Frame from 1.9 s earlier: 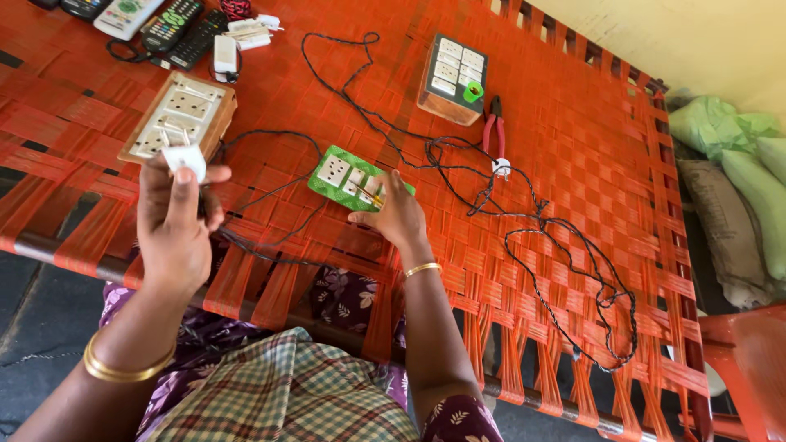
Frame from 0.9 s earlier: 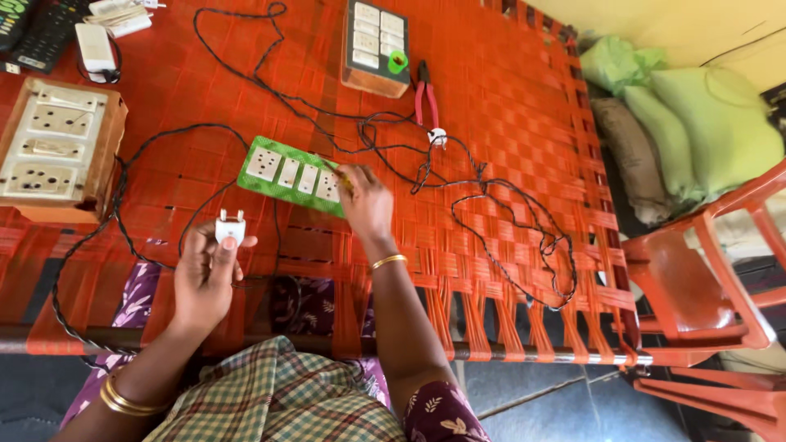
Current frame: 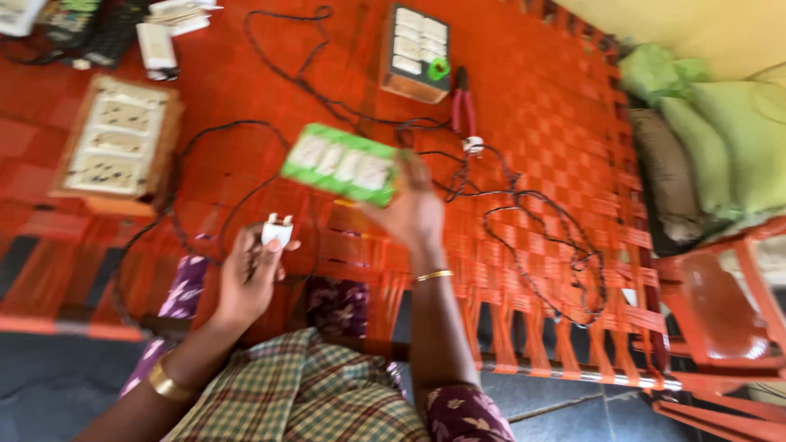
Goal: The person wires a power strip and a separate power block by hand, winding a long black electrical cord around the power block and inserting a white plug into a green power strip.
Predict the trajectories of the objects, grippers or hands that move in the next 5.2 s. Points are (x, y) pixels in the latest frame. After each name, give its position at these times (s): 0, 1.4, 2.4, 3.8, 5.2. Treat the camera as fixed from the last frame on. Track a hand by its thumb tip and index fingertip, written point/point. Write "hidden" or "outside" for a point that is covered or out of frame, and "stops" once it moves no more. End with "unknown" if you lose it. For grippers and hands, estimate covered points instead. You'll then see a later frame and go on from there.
white two-pin plug: (276, 233) hidden (152, 198) (210, 208) (186, 237)
green power strip: (343, 165) (419, 216) stops
yellow-handled screwdriver: hidden (302, 299) (234, 310) (255, 248) (287, 319)
long black twisted cord: (227, 124) (188, 291) (88, 86) (112, 101) (108, 97)
left hand: (273, 242)/(278, 230) outside (167, 218)/(155, 189) (214, 218)/(201, 198) (215, 239)/(210, 212)
right hand: (360, 206)/(396, 151) (323, 242)/(325, 207) (249, 275)/(239, 242) (272, 271)/(246, 227) (269, 304)/(255, 259)

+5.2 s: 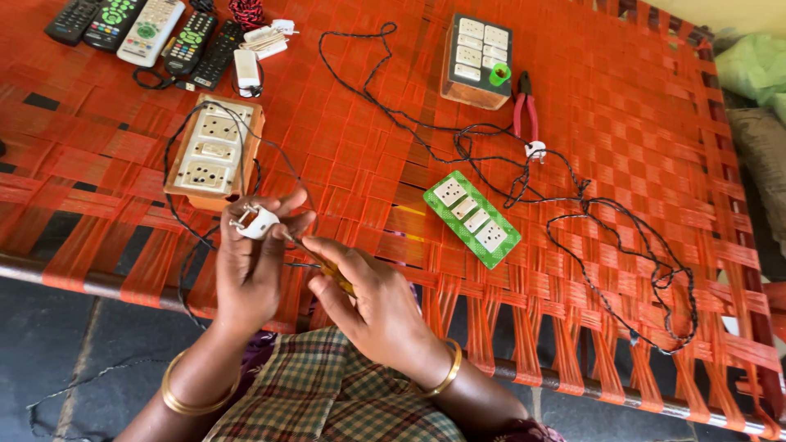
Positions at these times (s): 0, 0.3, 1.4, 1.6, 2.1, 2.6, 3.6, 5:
white two-pin plug: (257, 222) (260, 228) (314, 249) (323, 250) (304, 252) (306, 233) (726, 308) outside
yellow-handled screwdriver: (327, 265) (307, 262) (330, 268) (337, 273) (453, 272) (537, 271) (564, 250) (564, 250)
long black twisted cord: (203, 106) (200, 108) (214, 243) (217, 241) (231, 227) (244, 224) (414, 100) (398, 236)
left hand: (280, 225)/(276, 201) (284, 233)/(277, 201) (318, 267)/(325, 236) (320, 263)/(329, 237) (310, 280)/(333, 243) (322, 240)/(327, 224) (426, 424)/(455, 396) (320, 335)/(328, 295)
right hand: (321, 280)/(310, 238) (322, 285)/(314, 256) (341, 288)/(346, 271) (345, 285)/(341, 289) (346, 281)/(320, 293) (527, 270)/(536, 261) (721, 289)/(686, 265) outside

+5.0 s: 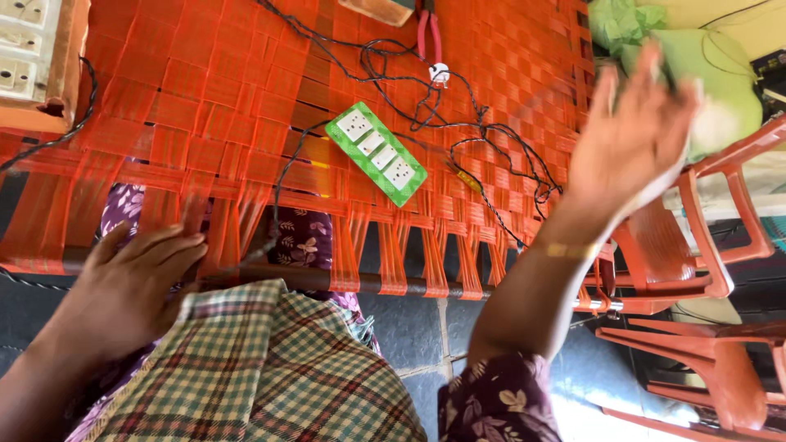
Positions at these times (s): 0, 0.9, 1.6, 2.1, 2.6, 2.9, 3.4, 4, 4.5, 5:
white two-pin plug: (710, 123) outside (533, 126) stops
long black twisted cord: (289, 166) (362, 163) (330, 137) (288, 237) (318, 174) (277, 135) (250, 234) (297, 223) (328, 230) (299, 119)
left hand: (194, 288)/(201, 241) (157, 246)/(175, 231) (219, 234)/(233, 216) (240, 272)/(236, 258) (25, 308)/(29, 282) (138, 236)/(135, 223) (217, 278)/(244, 239) (171, 298)/(186, 279) (145, 351)/(156, 326) (173, 259)/(186, 236)
right hand: (694, 114)/(692, 89) outside/(762, 3) (475, 122)/(452, 132) (382, 188)/(351, 189) (557, 95)/(565, 100) (541, 96)/(508, 95) (271, 208)/(224, 194) (439, 160)/(433, 170) (709, 56)/(710, 38) (324, 197)/(305, 181)

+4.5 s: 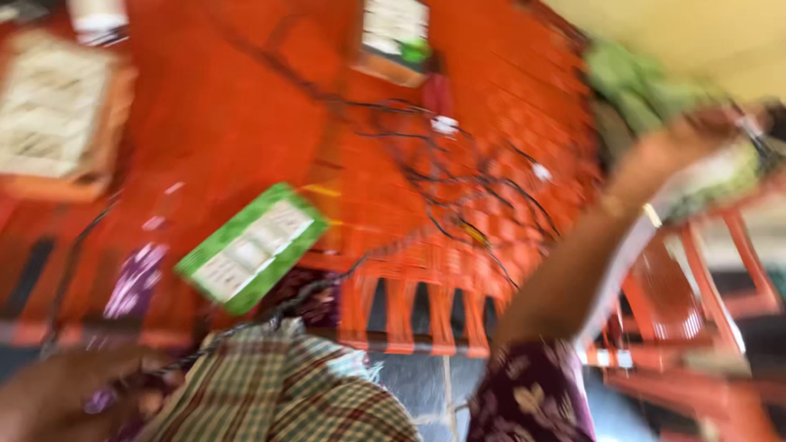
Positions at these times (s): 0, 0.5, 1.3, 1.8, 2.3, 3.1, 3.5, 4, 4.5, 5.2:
green power strip: (252, 249) (252, 249) (252, 249) (252, 249) (252, 249) (252, 249) (252, 249) (252, 249) (256, 238) (246, 235)
long black twisted cord: (344, 276) (317, 170) (305, 231) (302, 273) (389, 229) (320, 276) (374, 247) (297, 242) (267, 225) (239, 230)
left hand: (163, 398)/(174, 371) (195, 306)/(208, 282) (242, 291)/(249, 275) (264, 340)/(266, 314) (199, 310)/(203, 303) (240, 327)/(233, 326) (178, 327)/(169, 334) (270, 307)/(280, 297) (229, 299)/(243, 281) (206, 301)/(217, 285)
right hand: (710, 109)/(710, 92) (341, 246)/(323, 230) (284, 272)/(264, 272) (320, 237)/(304, 230) (623, 155)/(626, 143) (419, 226)/(416, 224) (615, 204)/(624, 200) (299, 252)/(259, 235) (240, 280)/(208, 247) (284, 282)/(236, 208)

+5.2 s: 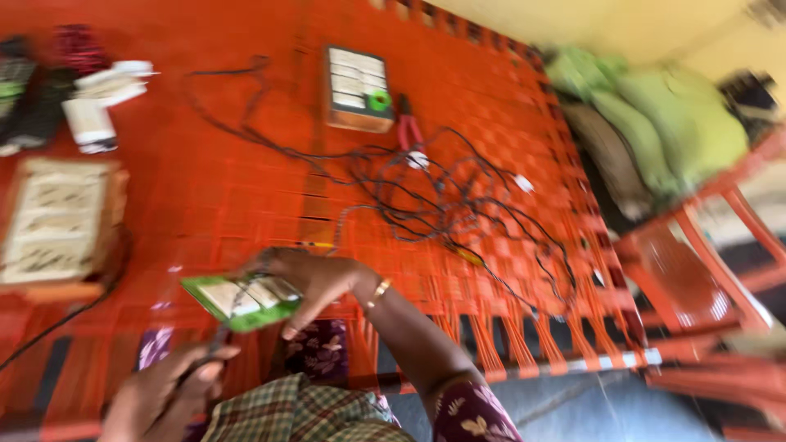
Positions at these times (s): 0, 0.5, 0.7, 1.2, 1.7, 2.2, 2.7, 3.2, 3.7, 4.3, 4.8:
green power strip: (246, 298) (275, 191) stops
orange-brown power block with white sockets: (61, 227) (61, 227) (61, 227) (61, 227) (61, 227) (61, 227) (61, 227) (61, 227) (64, 212) (43, 237) (118, 241)
long black twisted cord: (239, 295) (244, 249) (267, 285) (407, 269) (371, 255) stops
left hand: (215, 369)/(225, 352) (215, 366)/(217, 327) (227, 366)/(234, 334) (244, 381)/(246, 350) (224, 359)/(223, 329) (238, 393)/(251, 366) (276, 422)/(283, 431) (74, 258)/(17, 245) (118, 252)/outside (164, 266)/(19, 216) (113, 302)/(4, 241)
right hand: (287, 338)/(233, 275) (245, 290)/(238, 214) (273, 323)/(242, 290) (531, 222)/(522, 203) (301, 290)/(303, 259) (285, 322)/(280, 293) (285, 337)/(276, 312) (281, 347)/(271, 324) (279, 346)/(269, 324) (279, 347)/(268, 323) (285, 333)/(278, 315)

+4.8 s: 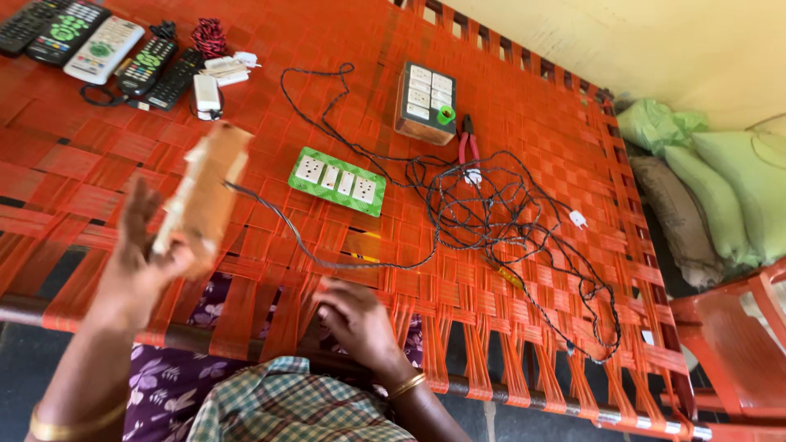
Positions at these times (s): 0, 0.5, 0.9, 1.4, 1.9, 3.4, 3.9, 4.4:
orange-brown power block with white sockets: (204, 196) (350, 281) (351, 258) (264, 231) (179, 229) (198, 253) (151, 176) (109, 226)
long black twisted cord: (420, 264) (460, 286) (459, 288) (413, 303) (320, 313) (333, 214) (206, 223) (279, 305)
left hand: (190, 244)/(124, 180) (315, 363)/(350, 268) (292, 292)/(303, 261) (194, 256)/(206, 228) (110, 271)/(89, 234) (145, 284)/(118, 205) outside/(31, 225) (86, 291)/outside
right hand: (322, 312)/(318, 294) (397, 278)/(378, 260) (410, 274)/(378, 251) (291, 332)/(273, 302) (368, 339)/(362, 327) (333, 224)/(319, 207) (248, 270)/(230, 261) (340, 304)/(314, 286)

